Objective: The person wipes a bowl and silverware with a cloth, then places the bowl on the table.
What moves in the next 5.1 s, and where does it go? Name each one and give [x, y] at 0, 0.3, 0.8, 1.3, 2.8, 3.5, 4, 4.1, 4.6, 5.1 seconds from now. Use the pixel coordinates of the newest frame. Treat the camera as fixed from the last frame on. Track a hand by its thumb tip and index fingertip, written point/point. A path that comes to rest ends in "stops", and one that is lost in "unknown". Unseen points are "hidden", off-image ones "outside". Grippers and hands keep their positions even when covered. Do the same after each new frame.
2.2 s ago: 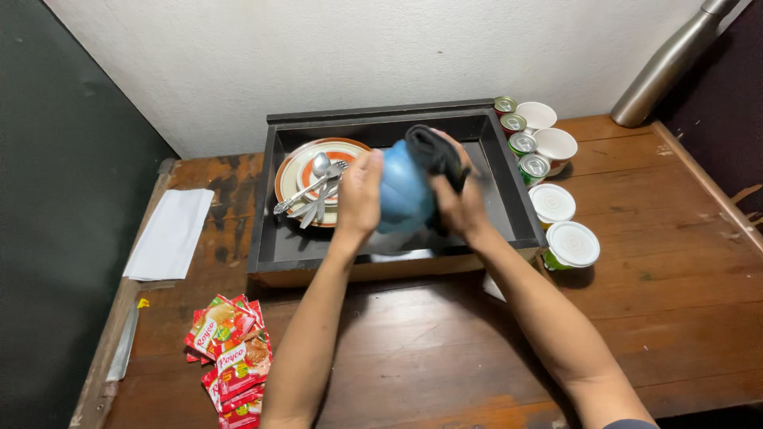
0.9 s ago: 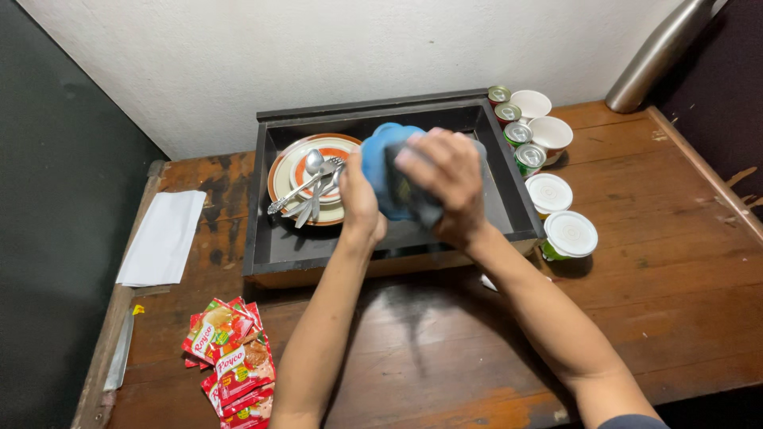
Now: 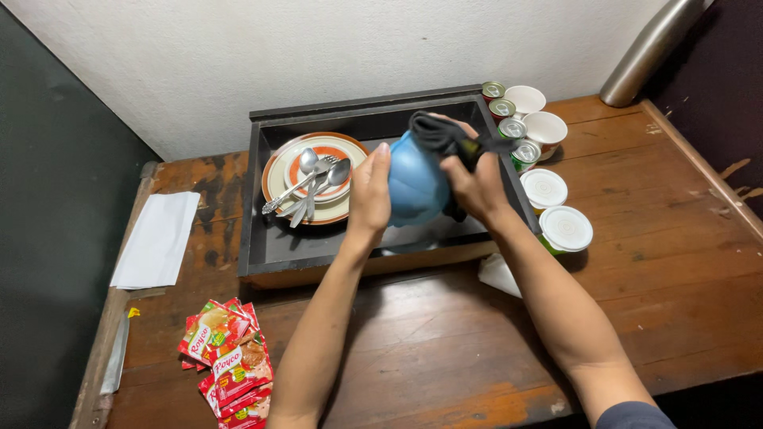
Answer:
blue scalloped plastic bowl: [416, 179] [387, 162] [367, 160] [361, 151] [373, 153] [374, 164] [370, 153] [373, 158] [385, 161] [377, 162]
dark gray folded cloth: [451, 151] [409, 198] [404, 189] [404, 193] [398, 206] [418, 169] [399, 202] [420, 171] [443, 152] [421, 169]
left hand: [382, 146]/[403, 170] [339, 145]/[372, 132] [313, 148]/[351, 132] [301, 145]/[338, 126] [312, 159]/[350, 141] [320, 153]/[356, 134] [312, 153]/[346, 133] [317, 152]/[349, 134] [327, 152]/[359, 136] [324, 157]/[353, 139]
right hand: [438, 158]/[432, 124] [404, 202]/[390, 173] [399, 203]/[391, 173] [399, 197]/[396, 169] [398, 206]/[375, 192] [412, 185]/[415, 135] [398, 209]/[385, 186] [412, 184]/[419, 138] [430, 159]/[437, 111] [411, 179]/[421, 131]

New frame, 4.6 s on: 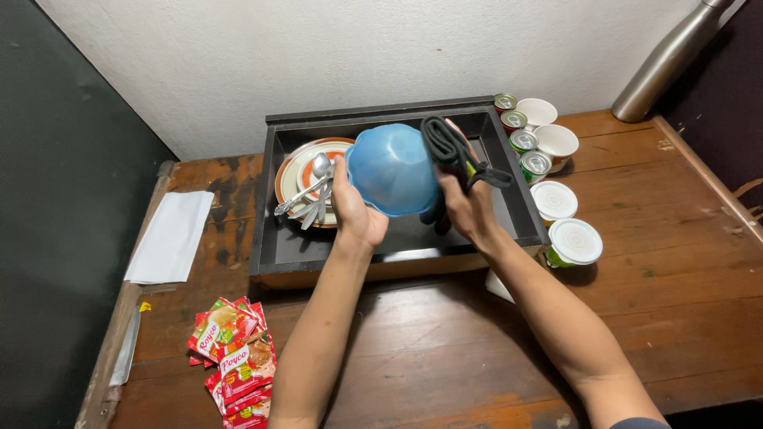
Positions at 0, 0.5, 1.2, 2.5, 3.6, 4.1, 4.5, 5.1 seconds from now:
blue scalloped plastic bowl: [392, 169] [385, 170] [382, 170] [402, 182] [393, 176] stops
dark gray folded cloth: [451, 161] [428, 177] [434, 168] [450, 160] [437, 172] [448, 160] [425, 184] [442, 165]
left hand: [336, 159]/[368, 144] [333, 164]/[362, 147] [330, 163]/[360, 146] [355, 156]/[391, 150] [343, 152]/[380, 143] stops
right hand: [438, 167]/[445, 121] [419, 186]/[429, 140] [427, 180]/[431, 131] [445, 172]/[443, 125] [431, 184]/[438, 136] [429, 170]/[441, 125] [417, 194]/[423, 152] [431, 172]/[436, 127]

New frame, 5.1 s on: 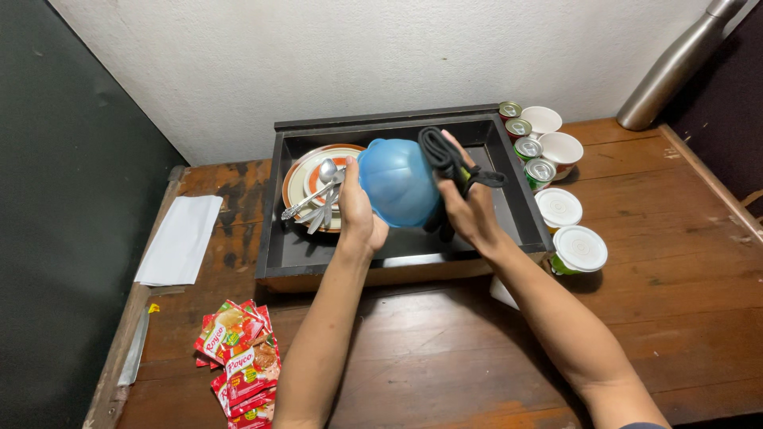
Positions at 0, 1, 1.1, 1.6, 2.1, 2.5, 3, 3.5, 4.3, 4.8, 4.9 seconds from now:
dark gray folded cloth: [447, 169] [448, 169] [436, 177] [450, 166] [446, 170] [452, 167] [433, 172] [414, 202] [451, 165] [446, 171] [415, 199]
left hand: [347, 160]/[381, 149] [351, 163]/[383, 153] [350, 162]/[385, 153] [355, 162]/[390, 151] [354, 164]/[386, 154] [351, 161]/[384, 149] [347, 160]/[380, 149] [345, 161]/[377, 148] [365, 161]/[398, 156] stops
right hand: [436, 176]/[441, 131] [431, 175]/[441, 132] [425, 189]/[436, 141] [438, 171]/[447, 129] [439, 183]/[446, 139] [444, 177]/[445, 132] [426, 186]/[434, 140] [417, 221]/[400, 185] [443, 174]/[442, 142] [436, 181]/[441, 134] [418, 207]/[411, 166]

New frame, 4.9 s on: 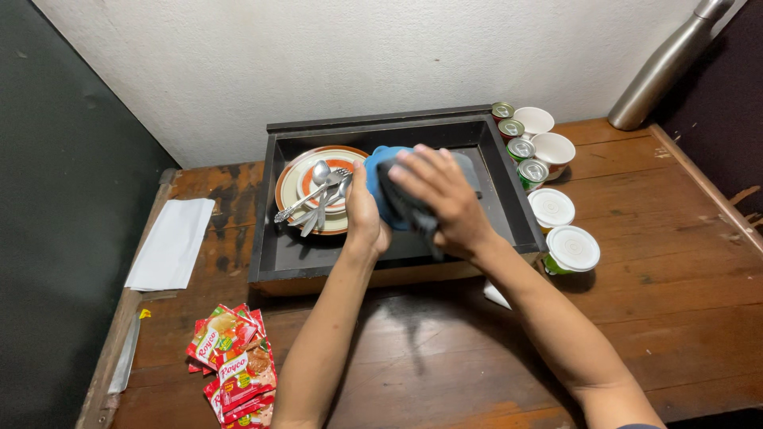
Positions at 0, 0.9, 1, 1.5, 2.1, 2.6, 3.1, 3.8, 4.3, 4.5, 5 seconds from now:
blue scalloped plastic bowl: [397, 187] [399, 190] [396, 187] [393, 184] [391, 177] [384, 169] [389, 174] [397, 178] [393, 170] [368, 165] [403, 207]
dark gray folded cloth: [409, 199] [431, 177] [419, 193] [412, 200] [416, 199] [440, 168] [414, 199] [423, 200] [413, 204] [409, 201] [416, 184]
left hand: [354, 161]/[388, 152] [356, 160]/[391, 153] [350, 163]/[385, 154] [350, 161]/[382, 153] [344, 166]/[381, 152] [325, 160]/[365, 145] [344, 161]/[384, 158] [353, 153]/[386, 152] [348, 156]/[378, 155] [310, 163]/[344, 144] [383, 161]/[410, 163]
right hand: [412, 207]/[405, 166] [421, 188]/[430, 144] [415, 208]/[413, 169] [414, 225]/[402, 182] [410, 208]/[393, 186] [438, 187]/[440, 139] [399, 222]/[379, 200] [411, 211]/[400, 185] [405, 220]/[391, 192] [404, 218]/[392, 188] [415, 202]/[416, 153]

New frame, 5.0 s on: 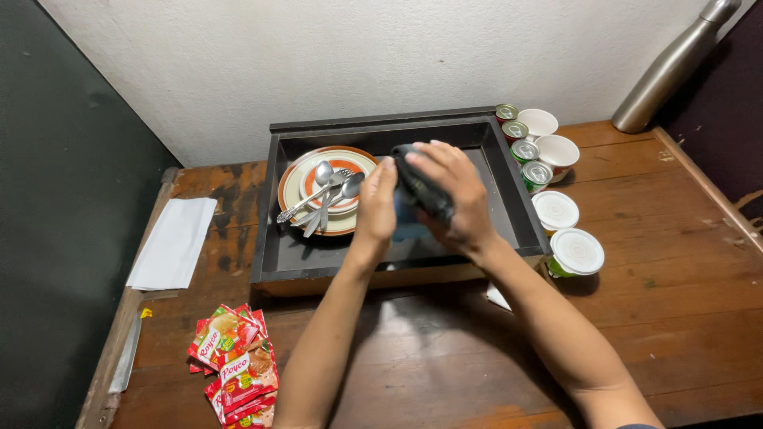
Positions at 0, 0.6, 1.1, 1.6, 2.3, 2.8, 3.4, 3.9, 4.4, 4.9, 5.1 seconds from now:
blue scalloped plastic bowl: [407, 207] [415, 181] [379, 175] [438, 168] [427, 171] [398, 172] [378, 168] [479, 213] [730, 250] outside [726, 224]
dark gray folded cloth: [421, 185] [467, 154] [411, 196] [489, 152] [437, 201] [433, 215] [400, 313] [437, 330] stops
left hand: [386, 161]/[413, 164] [362, 155]/[395, 152] [328, 162]/[365, 151] [414, 173]/[392, 148] [434, 176]/[410, 138] [382, 166]/[384, 144] [342, 151]/[360, 137] [427, 176]/[464, 177] [602, 303]/[620, 263] [578, 286]/[617, 276] [607, 300]/[622, 261]
right hand: [420, 203]/[421, 153] [460, 153]/[446, 143] [401, 214]/[383, 195] [477, 144]/[493, 111] [432, 194]/[428, 166] [432, 228]/[418, 199] [407, 311]/[395, 282] [529, 225]/[547, 197] outside outside [744, 251]/[748, 251]

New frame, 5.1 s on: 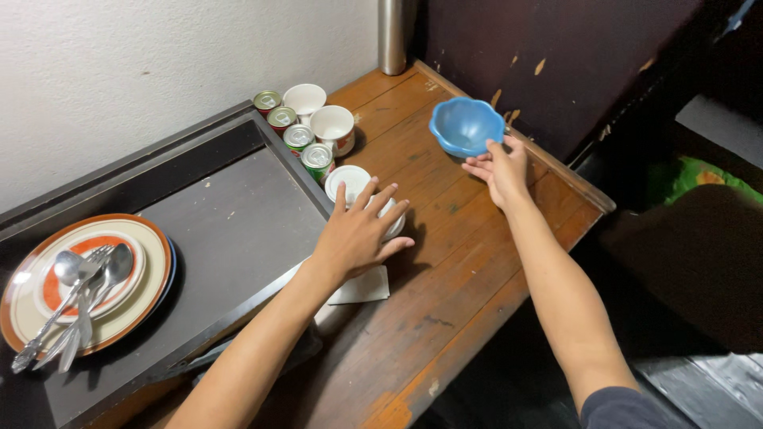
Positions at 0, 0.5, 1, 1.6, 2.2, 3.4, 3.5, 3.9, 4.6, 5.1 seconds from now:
blue scalloped plastic bowl: [467, 127] [375, 94] [350, 81] [324, 93] stops
dark gray folded cloth: [298, 349] [298, 349] [298, 349] [298, 349] [249, 364] [209, 406] stops
small white folded tissue: [361, 286] [361, 286] [361, 286] [361, 286] [361, 286] [342, 300] [312, 302] [225, 317] [158, 246] [180, 193]
metal spoon: [87, 306] [87, 306] [87, 306] [87, 306] [87, 306] [87, 306] [87, 306] [87, 306] [87, 306] [104, 241]
left hand: [408, 243]/[405, 202] [379, 199]/[363, 161] [378, 193]/[363, 167] [351, 198]/[359, 177] [158, 336]/[166, 322] [277, 345]/[258, 301] [277, 355]/[245, 302] [185, 348]/[185, 327] [23, 344]/[29, 324] [82, 273]/[78, 271]
right hand: [493, 140]/[498, 137] [400, 101]/[408, 98] [369, 94]/[381, 95] [388, 102]/[388, 94] [257, 377]/[233, 342] [345, 312]/[346, 294] [313, 322]/[321, 295] [230, 328]/[230, 292] [162, 260]/[152, 258] [163, 208]/[161, 202]

